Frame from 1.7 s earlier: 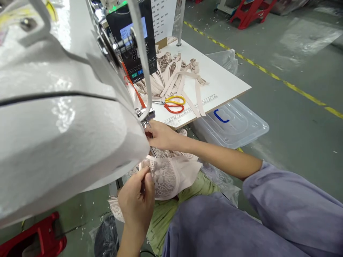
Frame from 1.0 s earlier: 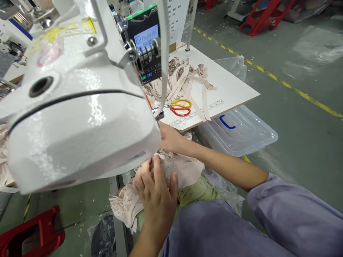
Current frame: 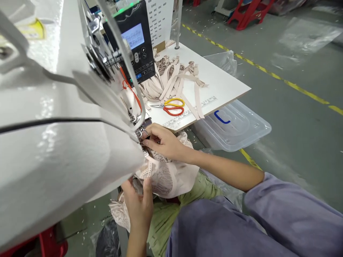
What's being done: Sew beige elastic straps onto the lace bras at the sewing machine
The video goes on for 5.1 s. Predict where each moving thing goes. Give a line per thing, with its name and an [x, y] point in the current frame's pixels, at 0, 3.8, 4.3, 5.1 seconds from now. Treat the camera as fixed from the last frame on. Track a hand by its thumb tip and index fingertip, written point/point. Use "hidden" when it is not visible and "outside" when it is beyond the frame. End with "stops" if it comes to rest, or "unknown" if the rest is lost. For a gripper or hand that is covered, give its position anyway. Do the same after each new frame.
beige lace bra: [167, 173] hidden hidden [158, 199]

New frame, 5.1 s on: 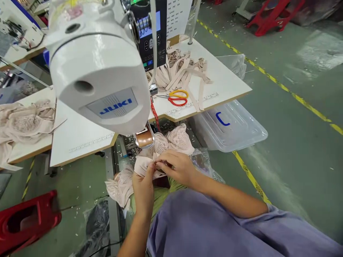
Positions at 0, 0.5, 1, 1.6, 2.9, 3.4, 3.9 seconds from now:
beige lace bra: [153, 158] [153, 158] [152, 157] [151, 155] [152, 154] [143, 148] [143, 143]
left hand: [154, 162]/[156, 162] [159, 167]/[161, 167] [161, 164]/[161, 166] [155, 163]/[155, 164] [157, 158]/[155, 157] unknown
right hand: [159, 163]/[156, 164] [164, 166]/[164, 167] [165, 165]/[166, 167] [167, 160]/[167, 157] [163, 158]/[162, 160] [150, 138]/[152, 141] [150, 134]/[154, 134]

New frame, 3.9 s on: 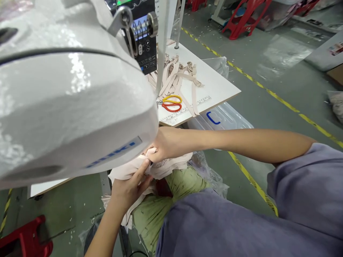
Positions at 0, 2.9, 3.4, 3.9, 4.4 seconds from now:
beige lace bra: [145, 167] [162, 157] [159, 157] [162, 175] [159, 174]
left hand: [146, 175]/[148, 160] [154, 164]/[144, 147] [153, 167]/[141, 151] [187, 193]/[164, 172] [165, 186]/[169, 199]
right hand: [152, 156]/[158, 157] [140, 133]/[133, 126] [139, 133]/[135, 126] [168, 165]/[166, 164] [168, 184]/[168, 188]

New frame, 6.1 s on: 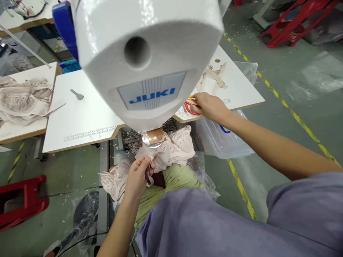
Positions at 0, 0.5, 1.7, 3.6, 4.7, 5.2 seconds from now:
beige lace bra: [153, 157] [155, 156] [147, 158] [162, 169] [157, 143] [157, 143]
red and yellow scissors: [191, 106] [182, 168] [170, 171] [191, 93] stops
left hand: [151, 156]/[152, 167] [154, 158]/[156, 168] [144, 160]/[144, 169] [180, 217]/[146, 169] [158, 152]/[152, 135] [157, 150]/[151, 135]
right hand: [195, 108]/[194, 102] [184, 174]/[178, 163] [170, 176]/[163, 165] [175, 154]/[168, 156] [157, 114]/[159, 117] [158, 113]/[157, 116]

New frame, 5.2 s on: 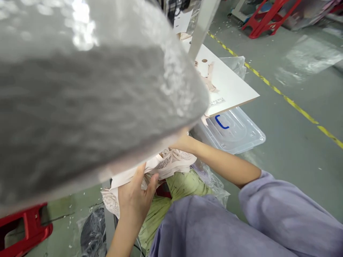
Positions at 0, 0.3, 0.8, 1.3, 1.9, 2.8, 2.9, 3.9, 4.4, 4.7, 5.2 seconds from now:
beige lace bra: [153, 168] [158, 168] [154, 165] [151, 167] [147, 166] [139, 165] [149, 167] [162, 172] [203, 181] [179, 151] [169, 151]
beige lace bra: [110, 201] [110, 201] [110, 201] [110, 201] [110, 201] [110, 201] [110, 201] [110, 201] [110, 201] [110, 201] [118, 209]
left hand: [154, 174]/[145, 158] [154, 174]/[145, 157] [154, 174]/[145, 158] [152, 174]/[143, 158] [156, 174]/[142, 156] [173, 181]/[143, 160] [190, 198]/[163, 172] [183, 218]/[172, 211] [147, 198]/[147, 187] [147, 185]/[143, 174] [115, 222]/[116, 230]
right hand: [149, 133]/[149, 136] [147, 132]/[148, 135] [150, 133]/[151, 135] [148, 131]/[149, 133] [166, 141]/[168, 142] [168, 164]/[172, 156] [178, 168]/[180, 168] [193, 209]/[190, 207] unknown

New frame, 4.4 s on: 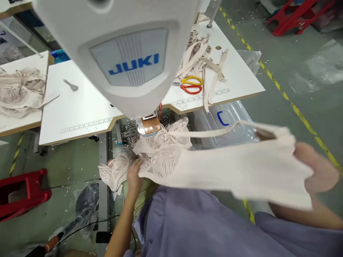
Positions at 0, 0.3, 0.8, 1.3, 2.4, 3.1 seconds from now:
beige lace bra: [193, 164] [176, 137] [166, 135] stops
beige lace bra: [115, 172] [115, 172] [112, 174] [155, 195] [192, 153] [215, 179]
beige elastic strap: [213, 66] [213, 66] hidden hidden [224, 56] [174, 159]
left hand: [141, 167]/[141, 158] [141, 157]/[139, 146] [110, 185]/[110, 191] [147, 172]/[148, 173] [173, 149]/[172, 141] [199, 172]/[196, 175]

